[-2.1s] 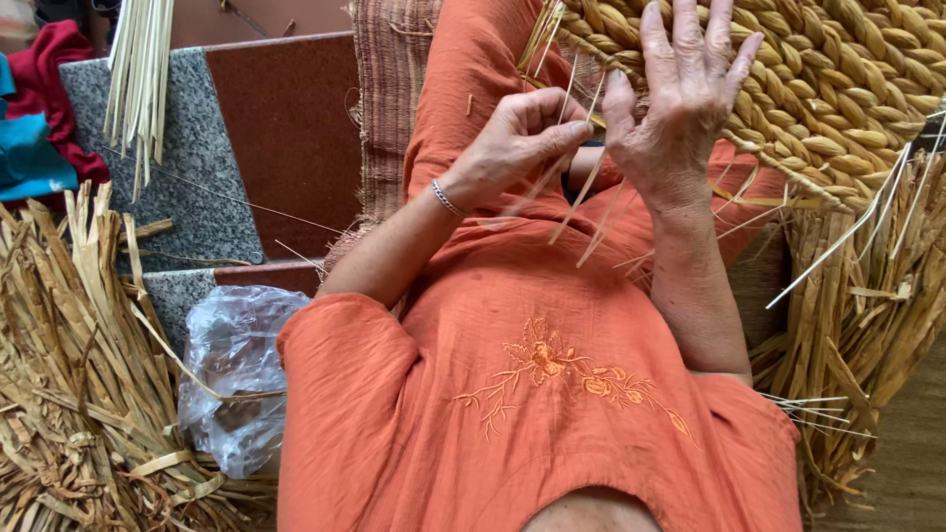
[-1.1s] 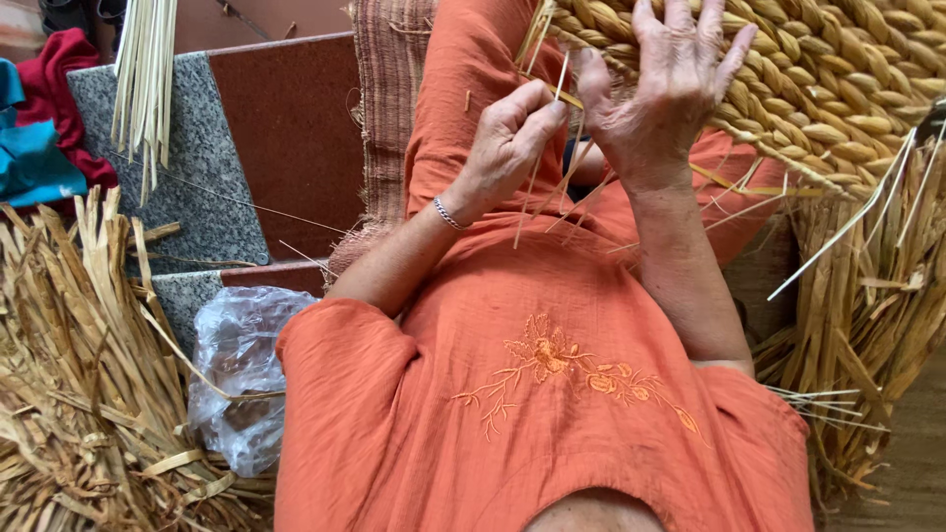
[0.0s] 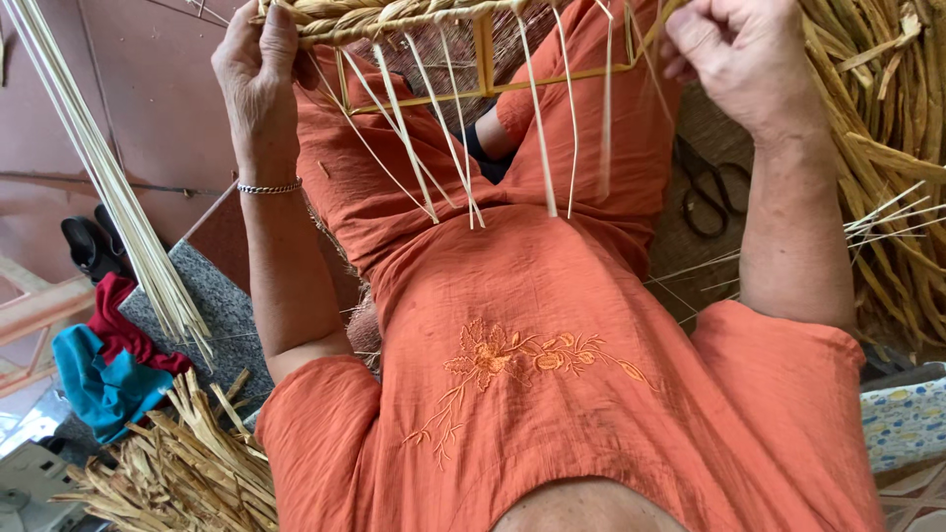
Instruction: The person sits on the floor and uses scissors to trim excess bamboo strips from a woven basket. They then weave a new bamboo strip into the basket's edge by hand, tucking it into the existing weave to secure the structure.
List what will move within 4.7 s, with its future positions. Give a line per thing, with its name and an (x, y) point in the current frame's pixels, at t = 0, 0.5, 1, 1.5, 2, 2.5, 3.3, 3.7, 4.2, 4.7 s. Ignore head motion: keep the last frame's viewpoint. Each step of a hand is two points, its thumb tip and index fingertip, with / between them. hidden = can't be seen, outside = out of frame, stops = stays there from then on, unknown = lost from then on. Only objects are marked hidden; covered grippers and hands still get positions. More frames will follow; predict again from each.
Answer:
woven basket with yellow frame: (466, 30) (456, 14) outside outside outside outside outside outside outside outside
left hand: (276, 13)/(299, 12) (262, 7)/outside (395, 3)/outside (642, 18)/outside (651, 34)/outside (642, 53)/outside outside outside outside outside
right hand: (682, 4)/(664, 32) (655, 32)/(659, 54) (645, 71)/(653, 91) (654, 81)/(652, 112) (747, 119)/(734, 119) outside outside outside outside outside

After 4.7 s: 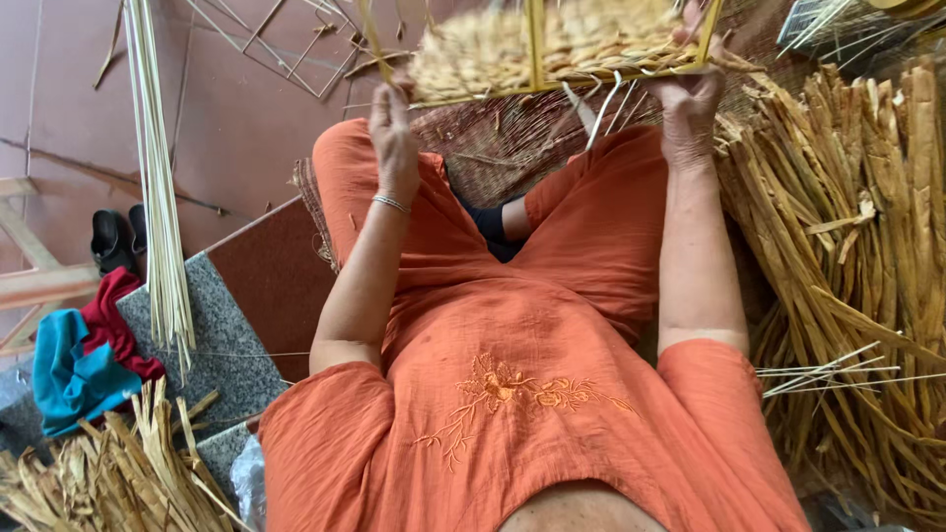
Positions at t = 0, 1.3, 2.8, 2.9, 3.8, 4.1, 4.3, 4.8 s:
woven basket with yellow frame: (547, 52) (570, 74) hidden (538, 60) (567, 53) (555, 75) (555, 75) (541, 90)
black scissors: hidden hidden (747, 174) (744, 162) (730, 148) (721, 175) (684, 235) (672, 297)
left hand: (395, 89)/(414, 86) (477, 155)/(468, 128) unknown
right hand: (661, 76)/(677, 42) (722, 208)/(715, 211) (697, 183)/(716, 162) (695, 170)/(709, 150) (695, 141)/(690, 138) (684, 183)/(701, 159) (657, 245)/(683, 219) (663, 312)/(695, 284)

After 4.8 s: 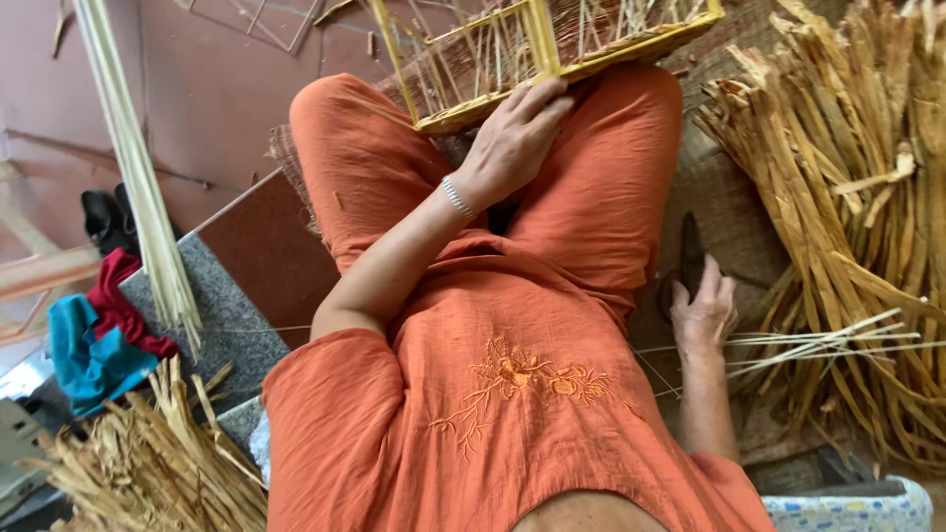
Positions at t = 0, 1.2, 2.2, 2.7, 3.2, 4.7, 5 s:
woven basket with yellow frame: (540, 52) (515, 36) (524, 11) (524, 7) (530, 21) (534, 49) (506, 62)
black scissors: (686, 269) (668, 282) stops
left hand: (548, 120)/(561, 95) (582, 71)/(581, 63) (568, 119)/(575, 43) (566, 121)/(579, 51) (529, 136)/(534, 71) (427, 161)/(416, 147) (412, 149)/(404, 149)
right hand: (675, 283)/(709, 254) (623, 46)/(637, 54) (587, 54)/outside (576, 53)/(577, 9) (577, 55)/(579, 14) (586, 92)/(631, 17) (559, 104)/(585, 48)

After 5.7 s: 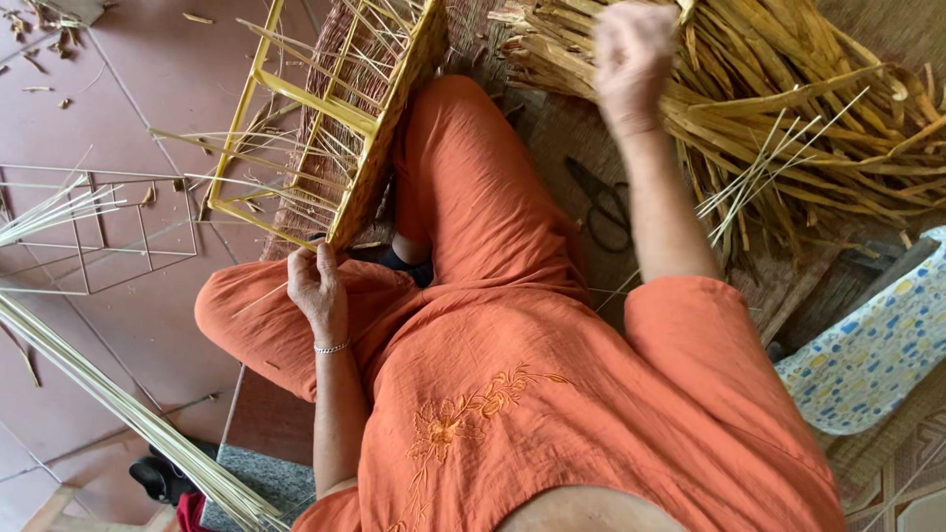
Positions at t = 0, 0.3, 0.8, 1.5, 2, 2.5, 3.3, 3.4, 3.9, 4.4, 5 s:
woven basket with yellow frame: (333, 118) (340, 110) (343, 102) (340, 103) (340, 102) (331, 97) stops
dried weaving strip: hidden hidden hidden hidden hidden outside (313, 191) (319, 194) (424, 149) (539, 155) hidden
left hand: (322, 245)/(323, 244) (326, 239)/(327, 239) (338, 243)/(329, 233) (340, 244)/(329, 235) (338, 244)/(327, 234) (321, 257)/(303, 247) (167, 267)/(181, 250) (159, 277)/(164, 267) (212, 218)/(226, 213) (323, 180)/(330, 176) (485, 81)/(460, 42)
right hand: (609, 18)/(602, 27) (657, 8)/(654, 21) (632, 26)/(632, 40) outside/(628, 5) outside outside (484, 101)/(497, 98) (506, 85)/(519, 90) (660, 72)/(668, 68) (780, 133)/(789, 132) (800, 128)/(812, 101)

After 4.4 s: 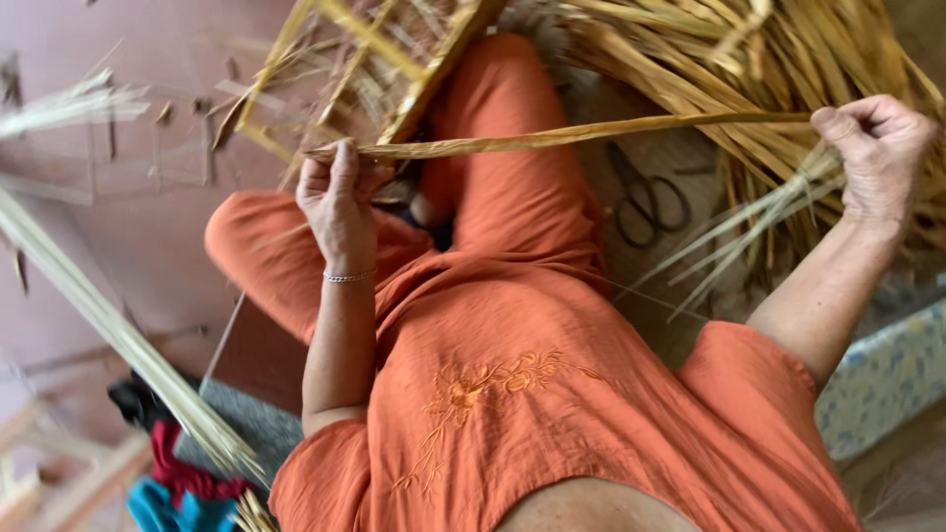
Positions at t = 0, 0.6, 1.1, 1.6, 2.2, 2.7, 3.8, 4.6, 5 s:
dried weaving strip: hidden hidden hidden hidden hidden hidden outside (384, 89) (377, 177)
left hand: (342, 146)/(349, 142) (518, 51)/(495, 7) (529, 64)/(497, 4) (531, 68)/(516, 17) (571, 43)/outside (587, 74)/(616, 5) outside (312, 93)/(327, 53) (185, 184)/(199, 164)
right hand: (828, 127)/(839, 127) (853, 123)/(871, 94) (707, 6)/outside unknown

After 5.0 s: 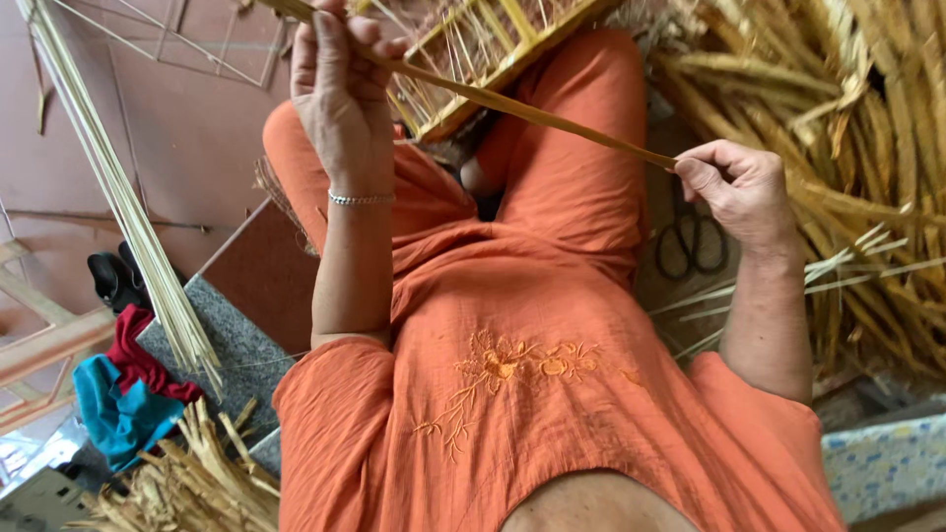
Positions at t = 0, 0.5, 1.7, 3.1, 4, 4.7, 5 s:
black scissors: (687, 233) (696, 220) (627, 187) (680, 222) (700, 227) (628, 248) (628, 248)
dried weaving strip: (495, 100) (527, 192) (565, 166) (596, 150) (517, 160) (496, 228) (479, 218)
left hand: (319, 27)/(340, 13) (514, 119)/(524, 113) (578, 140)/(583, 129) (598, 167)/(593, 168) (535, 160)/(531, 143) (477, 273)/(471, 218) (347, 175)/(411, 144)
right hand: (680, 164)/(679, 166) (701, 248)/(714, 227) (622, 234)/(621, 167) (668, 242)/(662, 202) (694, 246)/(720, 212) (504, 157)/(504, 156) (487, 133)/(490, 137)

